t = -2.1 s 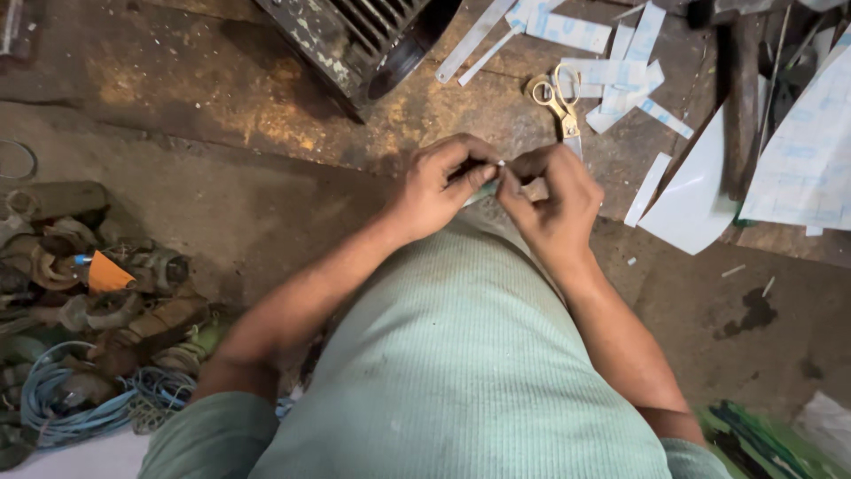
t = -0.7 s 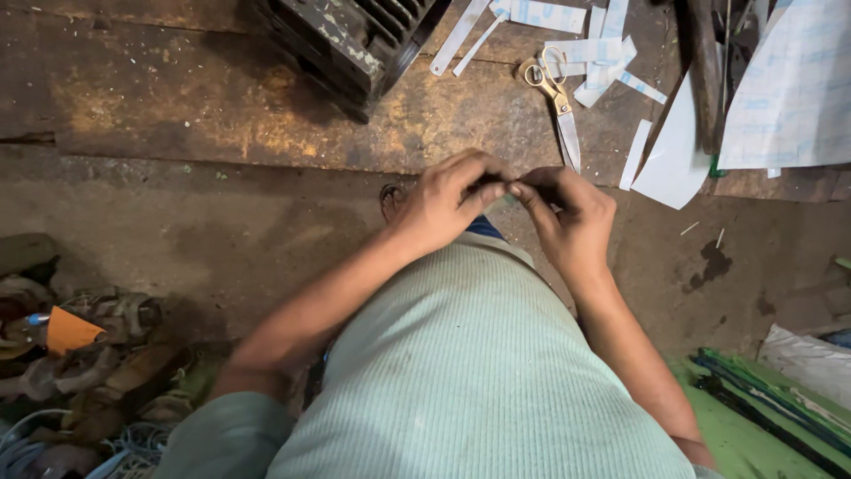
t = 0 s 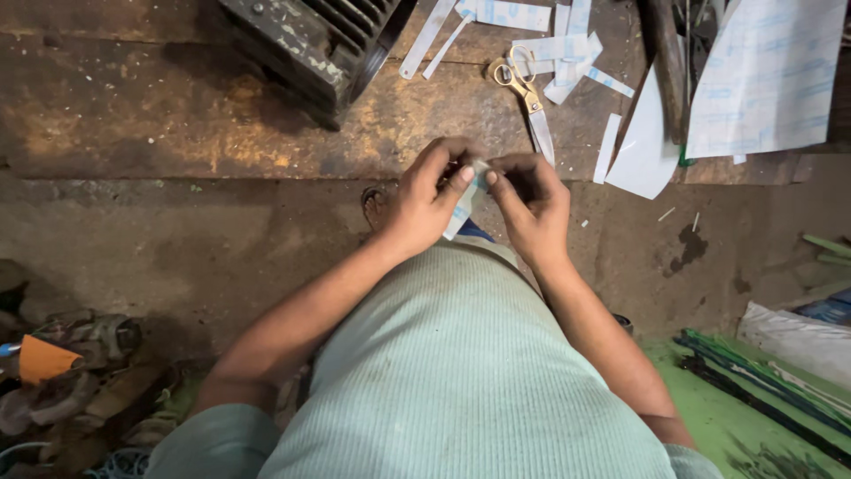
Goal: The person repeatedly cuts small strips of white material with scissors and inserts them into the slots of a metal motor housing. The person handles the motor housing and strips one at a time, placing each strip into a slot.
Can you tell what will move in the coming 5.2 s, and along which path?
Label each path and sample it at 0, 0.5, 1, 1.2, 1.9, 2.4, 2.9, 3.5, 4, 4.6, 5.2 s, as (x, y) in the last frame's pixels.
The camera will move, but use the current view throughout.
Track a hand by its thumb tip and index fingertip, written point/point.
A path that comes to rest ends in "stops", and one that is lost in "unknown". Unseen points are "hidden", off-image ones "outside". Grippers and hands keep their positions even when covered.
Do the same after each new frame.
gold-handled scissors: (532, 101) (532, 101) (532, 101) (532, 101) (511, 150) (525, 126) (540, 135) (527, 135) (519, 161) (541, 112) (541, 112)
white insulation strip: (465, 200) (474, 199) (478, 198) (492, 150) (447, 101) (444, 102) (486, 177) (444, 107) (447, 115) (458, 112) (346, 91)
left hand: (475, 172)/(474, 160) (484, 171)/(478, 165) (493, 167)/(485, 159) (498, 137)/(488, 132) (463, 157)/(474, 128) (469, 143)/(479, 127) (501, 179)/(490, 165) (482, 137)/(481, 130) (460, 167)/(470, 145) (445, 108)/(444, 90) (357, 168)/(351, 163)
right hand: (491, 178)/(499, 168) (496, 181)/(499, 172) (502, 176)/(507, 170) (503, 141)/(510, 138) (493, 131)/(495, 113) (492, 106)/(500, 89) (509, 126)/(512, 121) (508, 120)/(519, 109) (494, 139)/(493, 124) (455, 135)/(472, 90) (346, 96)/(346, 90)

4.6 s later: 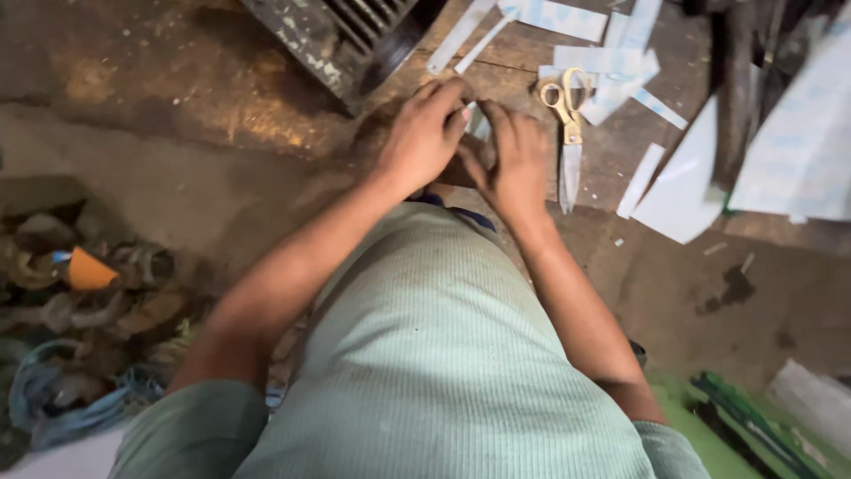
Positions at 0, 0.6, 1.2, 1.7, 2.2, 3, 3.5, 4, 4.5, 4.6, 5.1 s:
finned metal motor housing: (346, 27) (346, 27) (346, 27) (346, 27) (311, 18) (322, 11) (338, 30) stops
white insulation strip: (475, 120) (370, 77) (378, 85) (385, 93) hidden hidden hidden hidden hidden hidden hidden
white insulation strip: (597, 60) (597, 60) (597, 60) (597, 60) (597, 60) (597, 60) (601, 55) (446, 156) (454, 168) (458, 170) (465, 180)
left hand: (462, 114)/(465, 94) (366, 159)/(363, 152) (348, 166)/(344, 159) (200, 2)/(207, 9) outside outside (225, 67)/(196, 71) (457, 143)/(455, 116) (454, 167)/(453, 156) (454, 170)/(454, 160) (467, 157)/(469, 146)
right hand: (468, 143)/(492, 100) (369, 83)/(371, 76) (368, 83)/(379, 73) (377, 95)/(386, 83) (375, 97)/(384, 89) (426, 102)/(443, 92) (631, 69)/(645, 49) (486, 148)/(477, 112) (473, 173)/(475, 164) (472, 178)/(476, 167) (481, 162)/(491, 155)

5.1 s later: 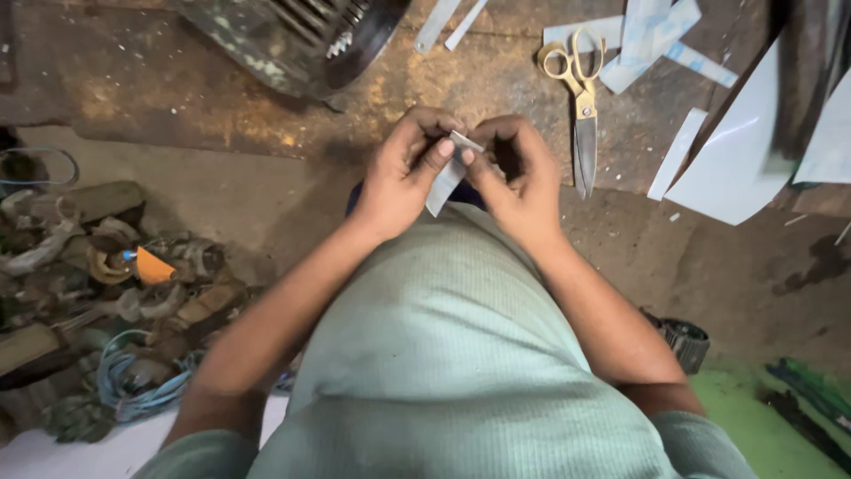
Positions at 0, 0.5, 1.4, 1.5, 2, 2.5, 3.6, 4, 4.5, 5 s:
gold-handled scissors: (585, 105) (585, 105) (585, 105) (585, 105) (585, 105) (585, 105) (545, 121) (548, 115) (550, 103) (583, 128)
white insulation strip: (449, 174) (449, 182) (420, 208) (415, 207) (461, 209) (515, 183) (451, 113) (454, 112) (511, 147) (512, 158)
left hand: (453, 148)/(455, 135) (451, 173)/(450, 164) (428, 192)/(433, 180) (424, 193)/(429, 182) (462, 185)/(460, 167) (508, 167)/(500, 154) (479, 155)/(489, 125) (481, 149)/(490, 122) (506, 142)/(504, 132) (503, 134)/(493, 122)
right hand: (470, 151)/(480, 143) (466, 174)/(473, 168) (437, 218)/(442, 209) (432, 222)/(437, 211) (481, 182)/(486, 175) (524, 168)/(530, 160) (512, 115)/(520, 96) (511, 111)/(514, 96) (515, 93)/(524, 93) (526, 123)/(530, 112)

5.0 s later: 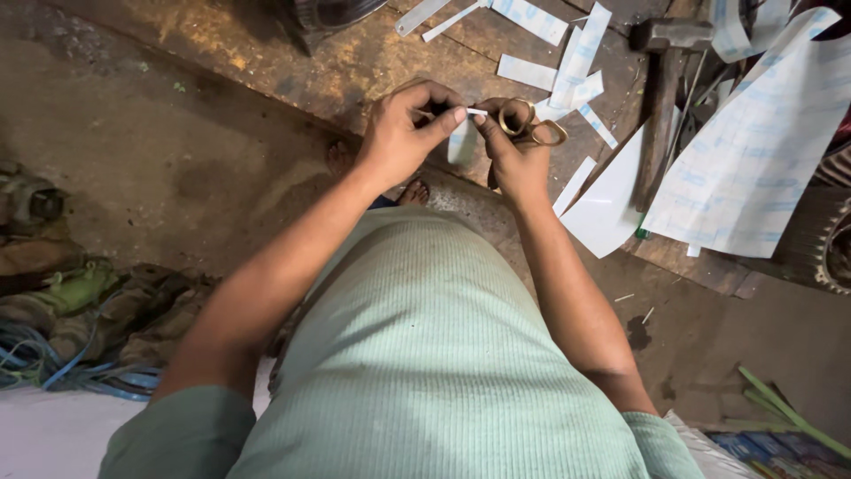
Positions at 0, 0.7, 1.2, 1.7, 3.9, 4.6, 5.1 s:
gold-handled scissors: (519, 136) (482, 154) (493, 110) (499, 115) stops
finned metal motor housing: (335, 13) (335, 13) (335, 13) (335, 13) outside outside outside
white insulation strip: (464, 136) (420, 90) (399, 76) (373, 58) hidden hidden hidden
left hand: (461, 114)/(454, 105) (432, 147)/(443, 129) (431, 102)/(442, 85) (353, 74)/(352, 55) outside outside outside
right hand: (477, 117)/(482, 110) (461, 123)/(461, 109) (472, 117)/(502, 76) (377, 76)/(383, 41) outside outside outside

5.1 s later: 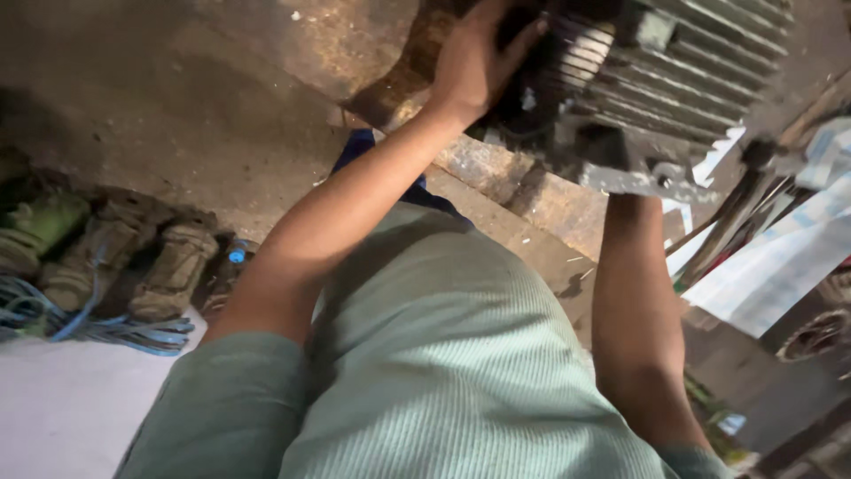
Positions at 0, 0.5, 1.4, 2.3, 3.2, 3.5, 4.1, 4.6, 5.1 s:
finned metal motor housing: (645, 80) (580, 70) (634, 167) stops
white insulation strip: (708, 174) (708, 174) (674, 204) (646, 321) (658, 308) (633, 282) (639, 308) (626, 305) (603, 311)
left hand: (537, 24)/(527, 0) outside (639, 285)/(648, 262) (629, 289)/(642, 284) (654, 311)/(657, 291) (608, 275)/(625, 255) (622, 293)/(639, 288) (612, 287)/(624, 283) (636, 300)/(635, 278)
right hand: (633, 78)/(630, 57) (570, 130)/(576, 111) (688, 227)/(698, 213) (654, 325)/(670, 319) (645, 291)/(651, 290) (634, 284)/(648, 269) (638, 310)/(647, 303) (622, 312)/(635, 312) (631, 290)/(637, 291)

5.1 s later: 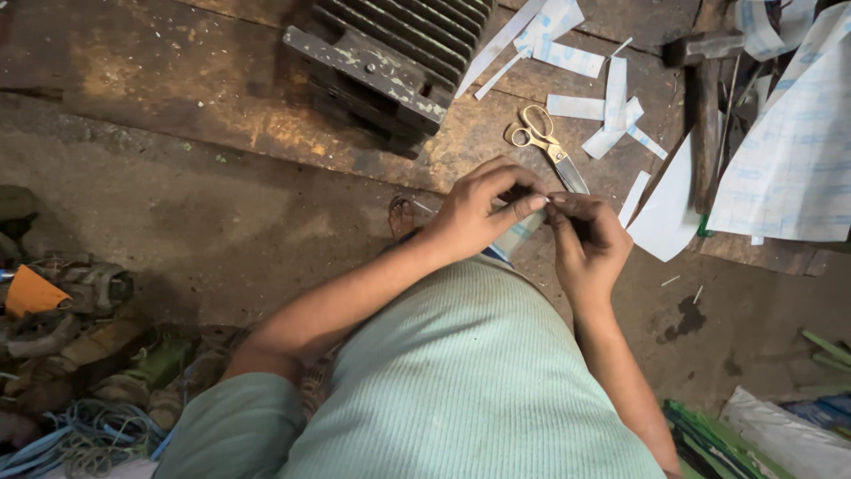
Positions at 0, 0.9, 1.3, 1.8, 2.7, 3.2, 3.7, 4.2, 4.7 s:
gold-handled scissors: (556, 152) (562, 158) (564, 174) (558, 191) (591, 197) (555, 174) (554, 191) (575, 142) (583, 149)
white insulation strip: (520, 232) (490, 141) (491, 141) (491, 143) (545, 183) (488, 138) (488, 142) (518, 142) (473, 90)
left hand: (540, 204)/(535, 187) (509, 180)/(513, 165) (504, 186)/(518, 157) (506, 186)/(514, 172) (544, 168)/(535, 162) (518, 168)/(516, 162) (505, 185)/(511, 170) (515, 129)/(515, 114) (458, 162)/(439, 137)
right hand: (554, 207)/(560, 206) (545, 156)/(567, 122) (534, 154)/(545, 147) (540, 162)/(540, 144) (559, 176)/(563, 171) (538, 159)/(553, 149) (535, 158)/(535, 145) (538, 156)/(567, 113) (473, 110)/(483, 73)

